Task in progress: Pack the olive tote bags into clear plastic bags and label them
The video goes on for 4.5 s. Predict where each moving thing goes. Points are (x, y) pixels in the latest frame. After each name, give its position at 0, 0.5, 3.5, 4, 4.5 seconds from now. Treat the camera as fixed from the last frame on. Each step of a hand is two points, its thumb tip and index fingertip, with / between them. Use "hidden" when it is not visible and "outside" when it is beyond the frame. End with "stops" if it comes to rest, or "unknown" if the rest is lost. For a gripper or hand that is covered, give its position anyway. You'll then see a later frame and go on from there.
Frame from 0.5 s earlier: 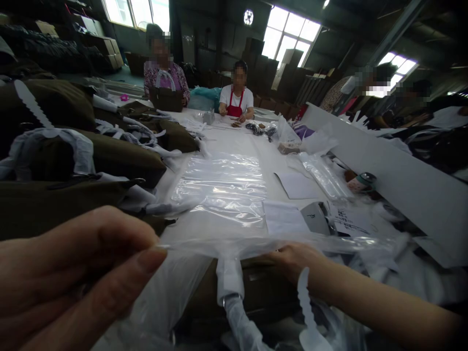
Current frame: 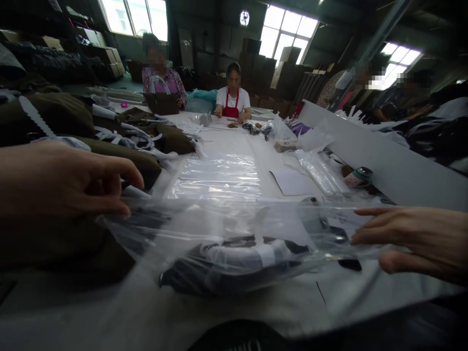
olive tote bag: (235, 270) (242, 263) hidden hidden (222, 226)
clear plastic bag: (231, 257) (242, 249) hidden hidden (227, 258)

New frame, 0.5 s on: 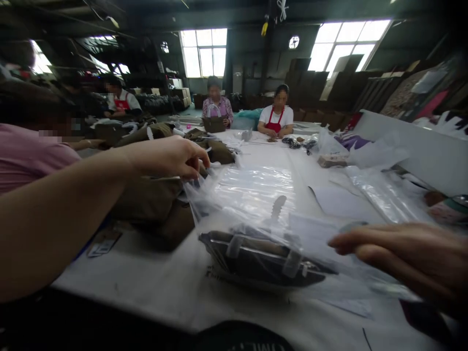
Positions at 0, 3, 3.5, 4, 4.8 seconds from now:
olive tote bag: (263, 259) hidden hidden (249, 225) (249, 230)
clear plastic bag: (263, 244) hidden hidden (250, 253) (251, 257)

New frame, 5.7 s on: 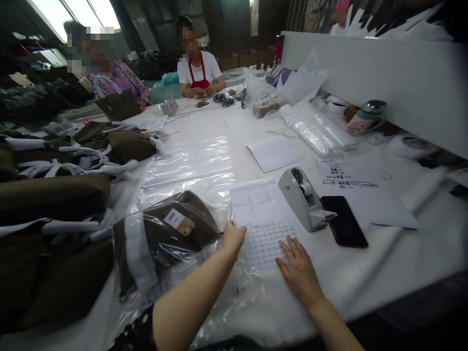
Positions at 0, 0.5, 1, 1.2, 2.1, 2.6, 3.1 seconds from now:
left hand: (247, 227)/(241, 225) (243, 220)/(241, 225) (247, 224)/(238, 227) (248, 216)/(251, 223) (250, 213)/(257, 221) stops
right hand: (279, 259)/(282, 243) (280, 257)/(281, 242) (276, 240)/(275, 233) (269, 229)/(267, 227) (261, 222)/(264, 224) (261, 221)/(262, 223) (261, 225)/(262, 228)

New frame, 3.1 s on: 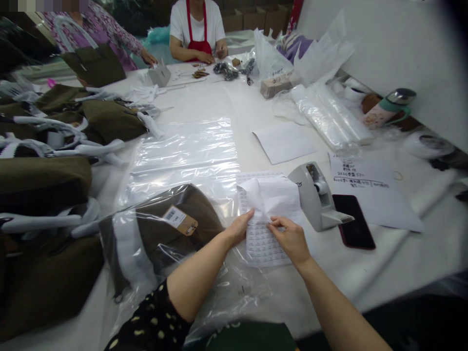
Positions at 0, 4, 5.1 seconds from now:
olive tote bag: (161, 236) outside hidden

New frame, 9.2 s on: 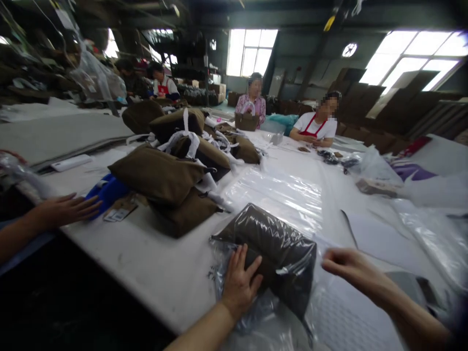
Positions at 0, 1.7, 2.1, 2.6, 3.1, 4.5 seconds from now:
olive tote bag: (269, 249) (276, 259) (271, 285) (269, 275) (268, 286) (263, 291)
clear plastic bag: (265, 268) (268, 285) (261, 300) (261, 287) (262, 293) (256, 298)
left hand: (256, 279)/(260, 261) (216, 331)/(222, 332) (205, 318)/(200, 339) (238, 321)/(250, 302) (243, 303)/(250, 282) (246, 308)/(244, 275)
right hand: (305, 253)/(314, 262) (308, 350)/(296, 342) (266, 347)/(273, 347) (269, 303)/(266, 296) (348, 328)/(344, 314) (240, 289)/(249, 288)

